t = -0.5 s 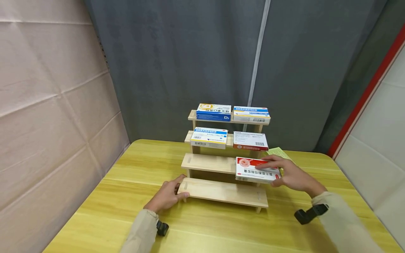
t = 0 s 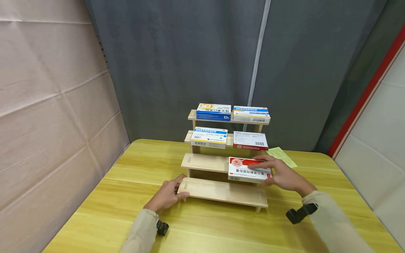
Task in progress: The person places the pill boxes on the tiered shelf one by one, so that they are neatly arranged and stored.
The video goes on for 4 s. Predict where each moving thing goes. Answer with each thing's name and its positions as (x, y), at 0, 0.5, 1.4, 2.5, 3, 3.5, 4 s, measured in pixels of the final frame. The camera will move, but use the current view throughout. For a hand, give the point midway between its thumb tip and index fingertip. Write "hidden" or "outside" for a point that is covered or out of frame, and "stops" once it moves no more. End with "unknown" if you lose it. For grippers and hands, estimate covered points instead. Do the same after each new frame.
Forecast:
red and white pill box: (250, 170) (243, 168) (229, 166) (217, 164) (210, 164) stops
right hand: (257, 177) (249, 175) (234, 173) (222, 171) (214, 170) (212, 169) (218, 170)

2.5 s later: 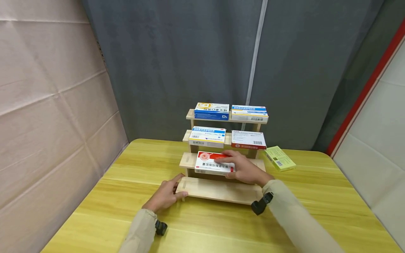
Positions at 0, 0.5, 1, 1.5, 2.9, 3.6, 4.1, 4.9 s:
red and white pill box: (215, 163) (208, 164) stops
right hand: (220, 170) (212, 169) (210, 169) (216, 169) (273, 161) (281, 164) (279, 168) (283, 167)

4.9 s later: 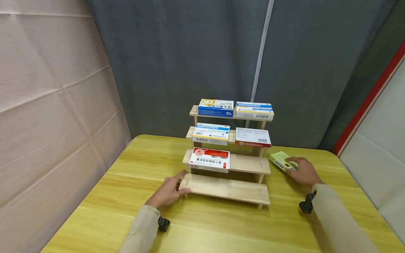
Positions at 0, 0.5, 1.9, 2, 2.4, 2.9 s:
right hand: (287, 166) (295, 164) (291, 171) (291, 172) (287, 175) unknown

